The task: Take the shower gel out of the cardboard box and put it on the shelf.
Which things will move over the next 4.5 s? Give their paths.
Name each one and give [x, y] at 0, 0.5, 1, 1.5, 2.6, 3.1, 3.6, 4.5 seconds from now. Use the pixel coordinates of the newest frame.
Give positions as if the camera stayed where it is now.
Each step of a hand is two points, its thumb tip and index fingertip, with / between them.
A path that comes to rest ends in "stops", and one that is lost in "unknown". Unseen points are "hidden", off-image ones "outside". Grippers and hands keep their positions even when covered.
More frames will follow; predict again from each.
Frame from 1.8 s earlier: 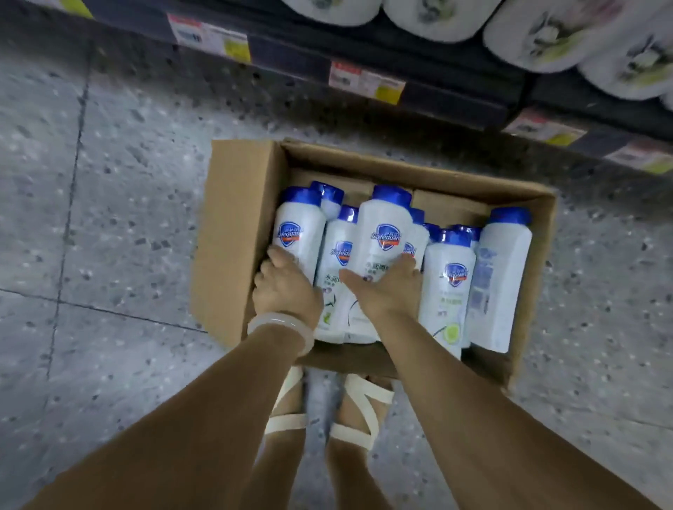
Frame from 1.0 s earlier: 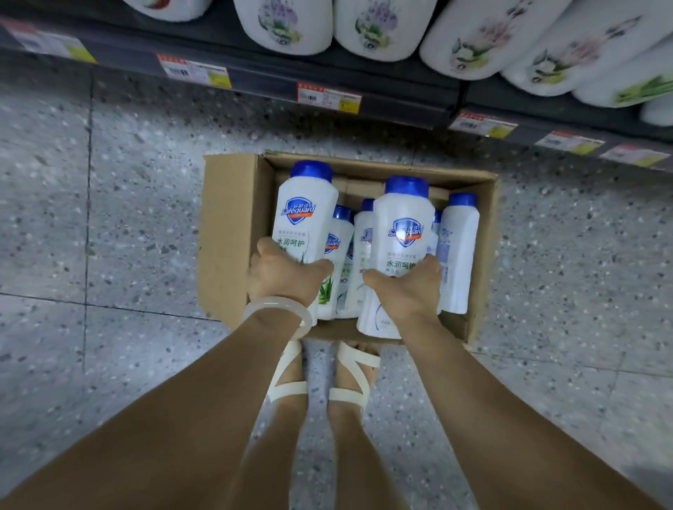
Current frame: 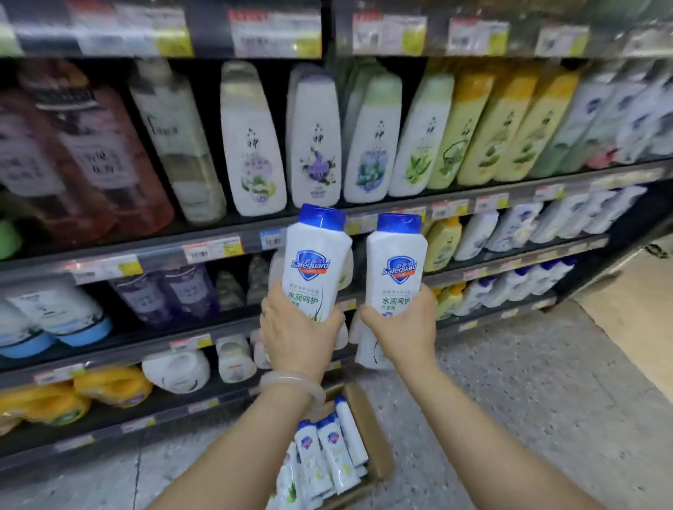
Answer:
white Safeguard aloe shower gel bottle: [312, 284] [580, 173] outside outside outside outside outside outside
white Safeguard aloe shower gel bottle: [391, 289] outside outside outside outside outside outside outside
left hand: [338, 304]/[287, 283] [626, 206]/[545, 172] outside outside outside outside outside outside
right hand: [361, 310]/[395, 292] [650, 220]/outside outside outside outside outside outside outside

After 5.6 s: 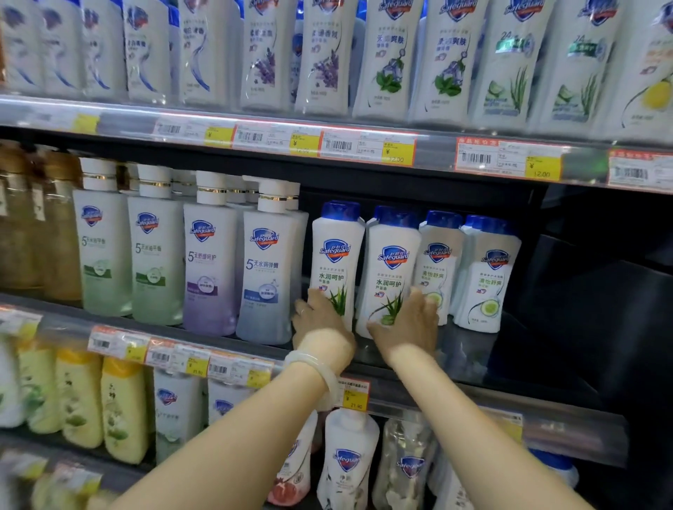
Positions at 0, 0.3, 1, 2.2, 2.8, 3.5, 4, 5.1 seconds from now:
white Safeguard aloe shower gel bottle: [335, 269] [325, 285] stops
left hand: [350, 332]/[312, 292] [340, 357]/[328, 321] outside outside outside outside outside outside
right hand: [370, 322]/[410, 287] [365, 354]/[377, 313] outside outside outside outside outside outside

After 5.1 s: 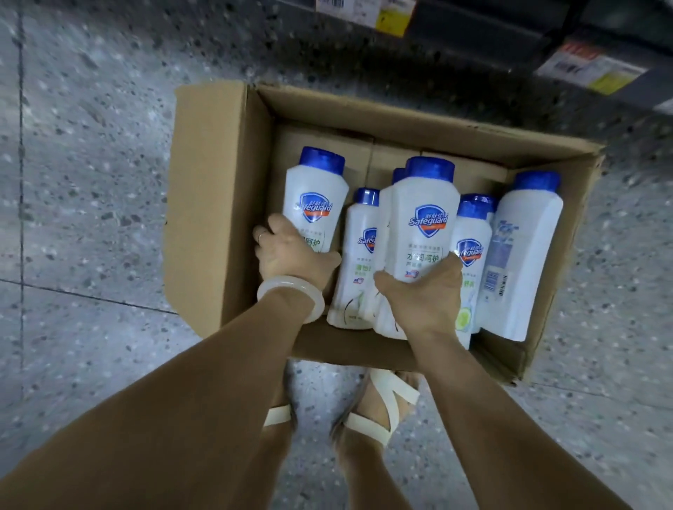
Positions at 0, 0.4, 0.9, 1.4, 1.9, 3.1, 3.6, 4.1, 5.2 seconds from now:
white Safeguard aloe shower gel bottle: [310, 226] [346, 220] hidden hidden hidden hidden hidden hidden hidden
white Safeguard aloe shower gel bottle: [419, 247] [550, 233] hidden hidden hidden hidden hidden hidden hidden
left hand: [332, 254]/[283, 226] [414, 269]/[308, 205] unknown
right hand: [376, 272]/[434, 254] [458, 282]/[558, 238] unknown

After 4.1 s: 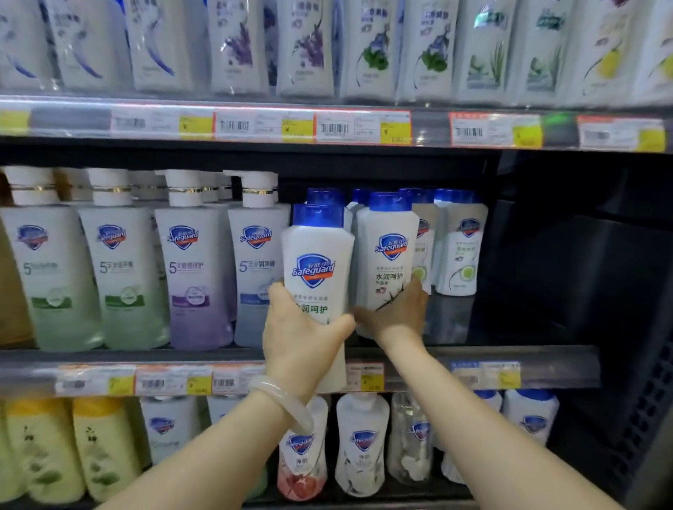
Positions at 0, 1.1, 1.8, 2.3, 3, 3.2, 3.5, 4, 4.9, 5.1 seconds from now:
white Safeguard aloe shower gel bottle: [317, 294] [326, 267] stops
left hand: [348, 316]/[304, 293] [352, 314]/[303, 283] [351, 314]/[287, 275] [277, 379]/[244, 335] outside unknown
right hand: [348, 305]/[408, 270] [354, 319]/[394, 288] [350, 317]/[395, 287] [299, 366]/[307, 326] outside outside outside outside outside outside

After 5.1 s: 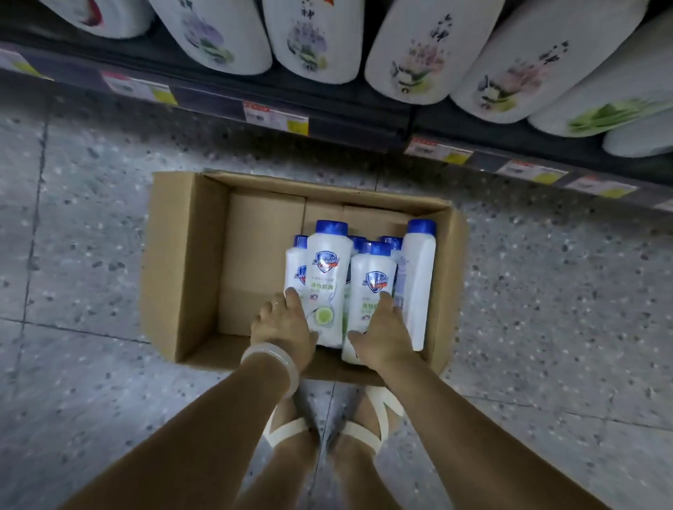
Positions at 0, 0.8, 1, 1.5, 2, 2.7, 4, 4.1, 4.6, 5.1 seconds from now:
white Safeguard cucumber shower gel bottle: [327, 284] [314, 282] [299, 287] [302, 232] hidden hidden hidden hidden hidden hidden
white Safeguard cucumber shower gel bottle: [369, 301] [359, 300] [355, 300] [471, 240] hidden hidden hidden hidden hidden hidden
left hand: [316, 327]/[289, 288] [331, 299]/[291, 283] [321, 296]/[284, 284] [375, 262]/[265, 212] unknown
right hand: [350, 332]/[378, 291] [333, 308]/[383, 281] [324, 306]/[372, 286] [383, 264]/[480, 232] unknown

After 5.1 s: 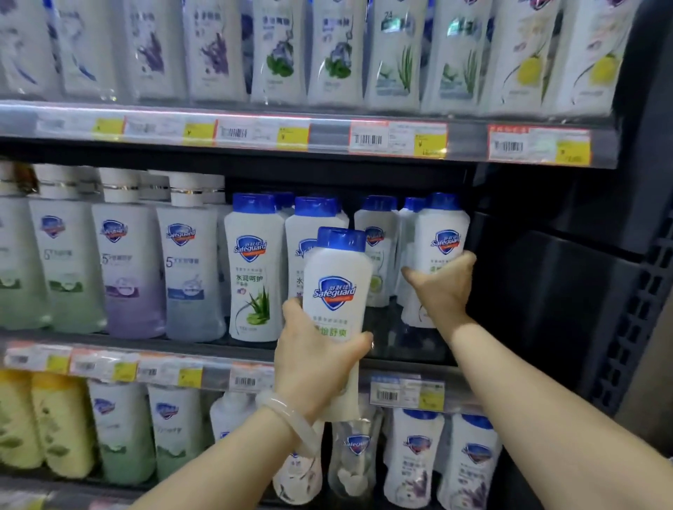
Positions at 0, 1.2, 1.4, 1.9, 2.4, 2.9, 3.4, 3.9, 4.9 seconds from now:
white Safeguard cucumber shower gel bottle: [334, 321] [394, 262] [384, 257] [379, 257] [377, 257] [378, 257] [378, 259] [378, 259] hidden
left hand: [370, 334]/[320, 305] [417, 276]/[378, 253] [407, 275]/[369, 253] [396, 298]/[353, 279] [392, 299]/[353, 284] [392, 298]/[347, 279] [401, 319]/[376, 297] [331, 358]/[324, 344] outside
right hand: [400, 269]/[446, 257] [403, 298]/[452, 275] [402, 307]/[449, 277] [399, 297]/[441, 286] [401, 296]/[443, 283] [400, 297]/[444, 281] [420, 315]/[439, 294] [346, 357]/[349, 333] outside

